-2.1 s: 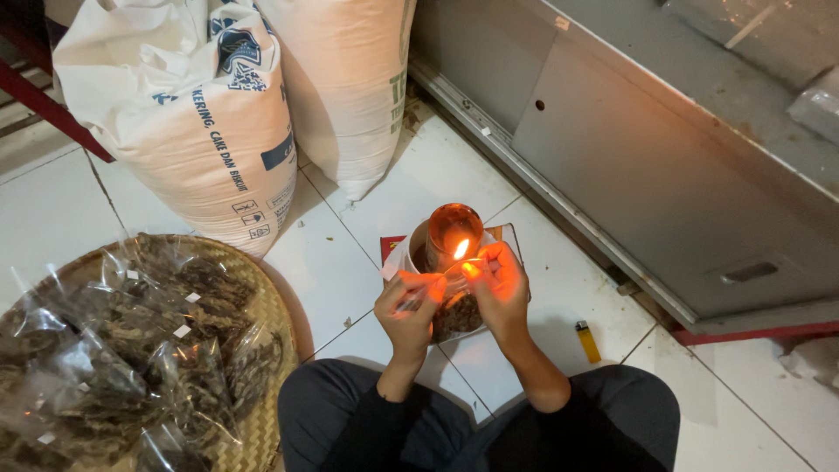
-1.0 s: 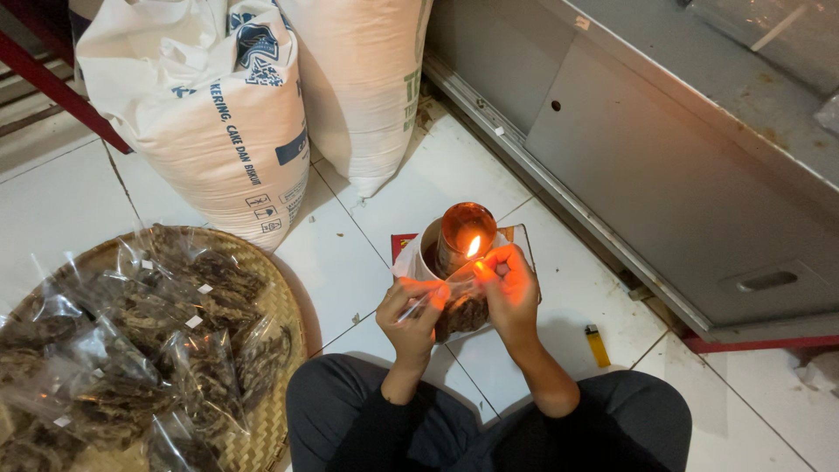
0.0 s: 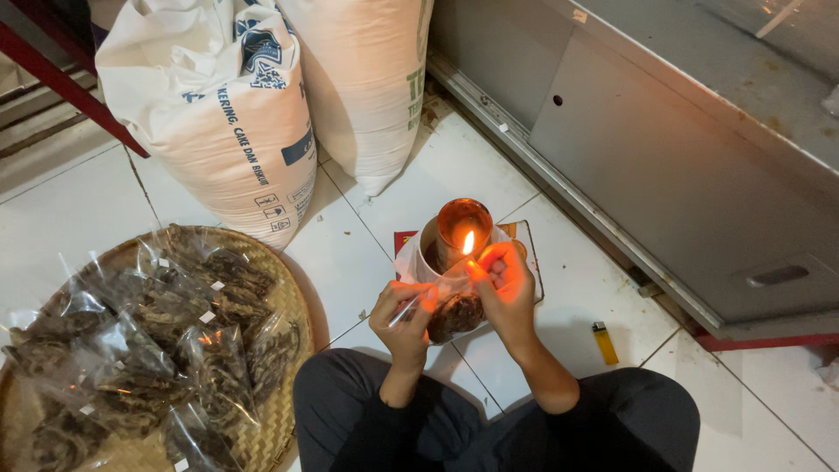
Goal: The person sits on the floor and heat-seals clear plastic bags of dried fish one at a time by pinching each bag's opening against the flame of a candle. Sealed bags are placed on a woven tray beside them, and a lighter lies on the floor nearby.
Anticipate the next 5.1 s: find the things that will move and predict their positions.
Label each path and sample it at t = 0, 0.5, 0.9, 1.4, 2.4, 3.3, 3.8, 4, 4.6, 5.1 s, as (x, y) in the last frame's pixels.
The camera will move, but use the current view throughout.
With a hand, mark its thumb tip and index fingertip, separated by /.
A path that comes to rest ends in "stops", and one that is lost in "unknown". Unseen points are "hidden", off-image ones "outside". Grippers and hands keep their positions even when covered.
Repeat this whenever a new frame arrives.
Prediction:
clear plastic bag of dried fish: (458, 312) (478, 305) (481, 310) (493, 305) (490, 305) (489, 300) stops
left hand: (431, 290)/(425, 290) (469, 296)/(464, 288) (464, 279)/(457, 275) (467, 271)/(462, 265) (469, 271)/(464, 270) (455, 267)/(455, 266) stops
right hand: (473, 266)/(482, 263) (492, 289)/(495, 285) (514, 274)/(507, 265) (513, 264)/(512, 270) (520, 267)/(518, 276) (519, 260)/(519, 273) (528, 257)/(524, 276) (532, 253)/(526, 272) (538, 254)/(532, 273) (541, 258)/(538, 272)

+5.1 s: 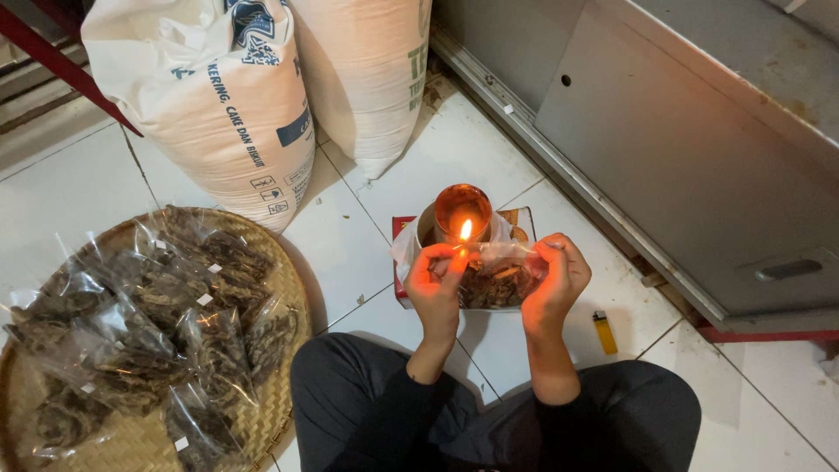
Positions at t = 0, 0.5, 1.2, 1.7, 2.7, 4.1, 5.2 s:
clear plastic bag of dried fish: (493, 281) (492, 278) (499, 281) (461, 303) hidden hidden hidden
clear plastic bag of dried fish: (216, 354) (216, 354) (216, 354) (216, 354) (218, 346) (429, 380) (483, 417)
left hand: (460, 256)/(456, 251) (459, 255)/(459, 252) (471, 263)/(469, 259) (438, 300)/(430, 296) (249, 363)/(190, 340) (391, 312)/(397, 288) (464, 387)/(501, 382)
right hand: (546, 245)/(542, 260) (549, 247)/(545, 258) (562, 253)/(574, 242) (490, 296)/(491, 286) (539, 251)/(539, 251) (455, 403)/(439, 325) (517, 387)/(506, 382)

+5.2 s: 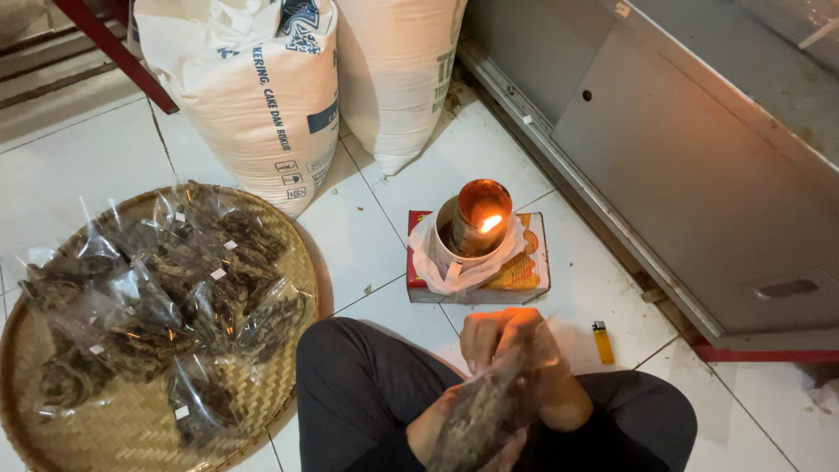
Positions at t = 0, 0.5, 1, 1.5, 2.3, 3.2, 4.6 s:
clear plastic bag of dried fish: (488, 409) (468, 372) (480, 346) (466, 333) (483, 376) (444, 326) (464, 341)
left hand: (463, 387)/(500, 385) (396, 378)/(495, 327) (486, 326)/(475, 304) (472, 312)/(459, 313) (427, 295)/(451, 283) (415, 314)/(427, 325) (469, 313)/(467, 287)
right hand: (525, 381)/(513, 377) (507, 352)/(503, 340) (521, 296)/(496, 301) (500, 303)/(499, 293) (523, 283)/(514, 279) (515, 299)/(495, 287) (492, 298)/(488, 282)

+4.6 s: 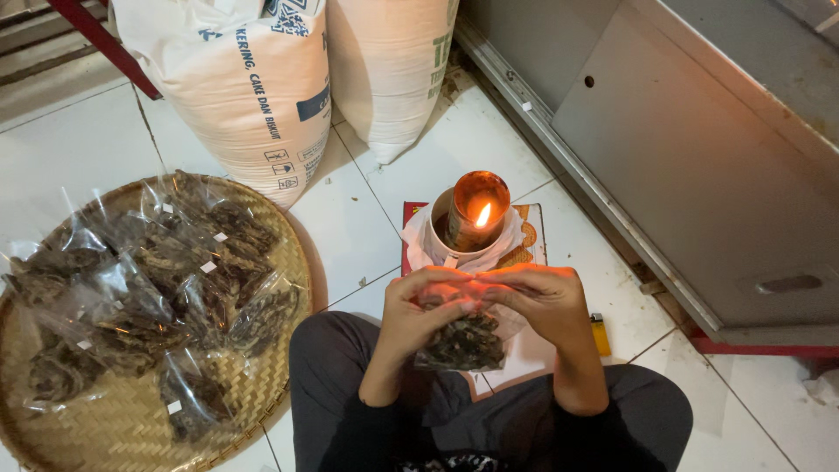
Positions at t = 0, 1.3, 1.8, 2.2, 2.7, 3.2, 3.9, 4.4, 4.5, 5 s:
clear plastic bag of dried fish: (460, 337) (463, 313) (465, 309) (465, 313) (475, 302) (468, 301) stops
left hand: (466, 306)/(464, 279) (459, 259)/(461, 251) (464, 268)/(465, 256) (463, 267)/(463, 263) (469, 246)/(466, 245) (464, 245)/(460, 243) (465, 242)/(463, 242) (457, 245)/(457, 244) stops
right hand: (489, 291)/(485, 275) (481, 269)/(481, 254) (486, 268)/(481, 255) (488, 268)/(483, 259) (490, 245)/(495, 241) (492, 247)/(492, 242) (491, 245)/(492, 241) (489, 242)/(494, 237) stops

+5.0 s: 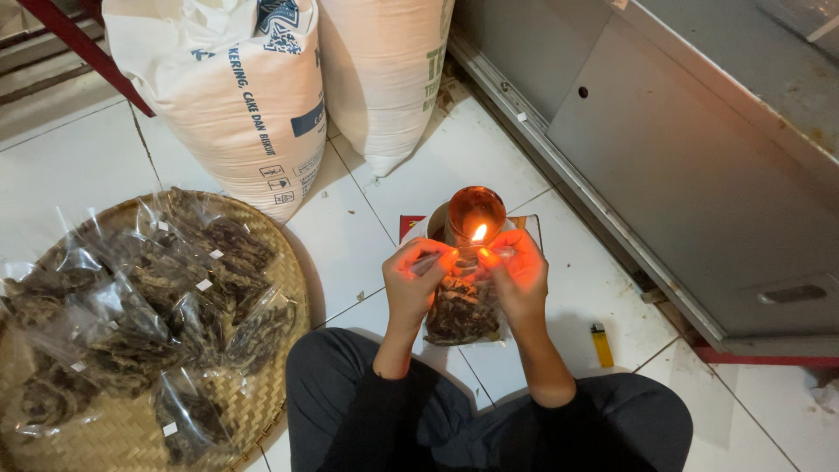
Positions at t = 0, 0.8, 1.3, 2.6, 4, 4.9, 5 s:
clear plastic bag of dried fish: (463, 308) (460, 308) (459, 310) (457, 312) (467, 317) (482, 294) (483, 294)
left hand: (450, 255)/(450, 254) (443, 259)/(442, 261) (439, 264)/(438, 265) (432, 274)/(431, 273) (465, 290)/(463, 284) (461, 253)/(459, 249) (458, 250)/(458, 248)
right hand: (484, 250)/(489, 247) (486, 251)/(489, 246) (485, 252)/(491, 250) (486, 254)/(489, 254) (514, 283)/(504, 277) (509, 246)/(501, 248) (510, 247)/(503, 250)

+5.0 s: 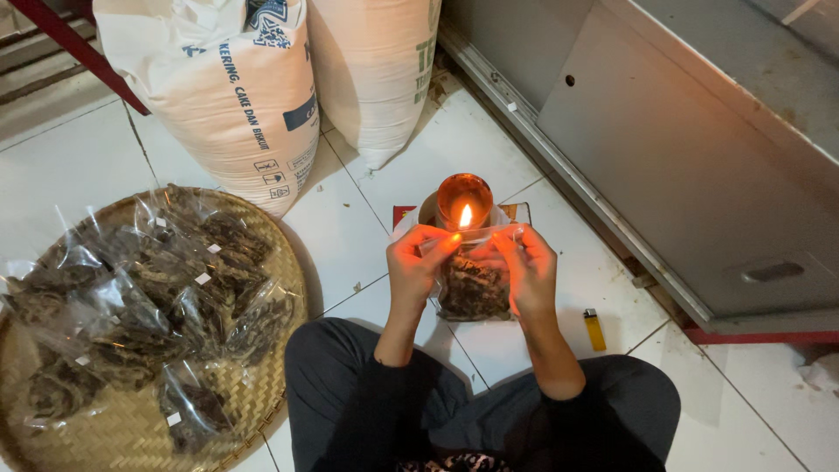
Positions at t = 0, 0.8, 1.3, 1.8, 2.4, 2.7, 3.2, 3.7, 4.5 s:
clear plastic bag of dried fish: (476, 283) (482, 276) (485, 274) (488, 272) (490, 270) (490, 270) (490, 269) (492, 269) (406, 330)
left hand: (452, 241)/(451, 239) (460, 241)/(457, 242) (462, 239)/(459, 241) (460, 242)/(457, 241) (460, 243)/(458, 244) (461, 242)/(461, 243) (462, 242)/(463, 243) (467, 247)/(465, 247) (371, 306)/(367, 303)
right hand: (502, 237)/(495, 240) (515, 236)/(508, 240) (525, 235)/(518, 239) (532, 234)/(526, 237) (540, 233)/(535, 237) (543, 234)/(538, 237) (548, 235)/(540, 237) (546, 239)/(550, 232) (507, 285)/(506, 282)

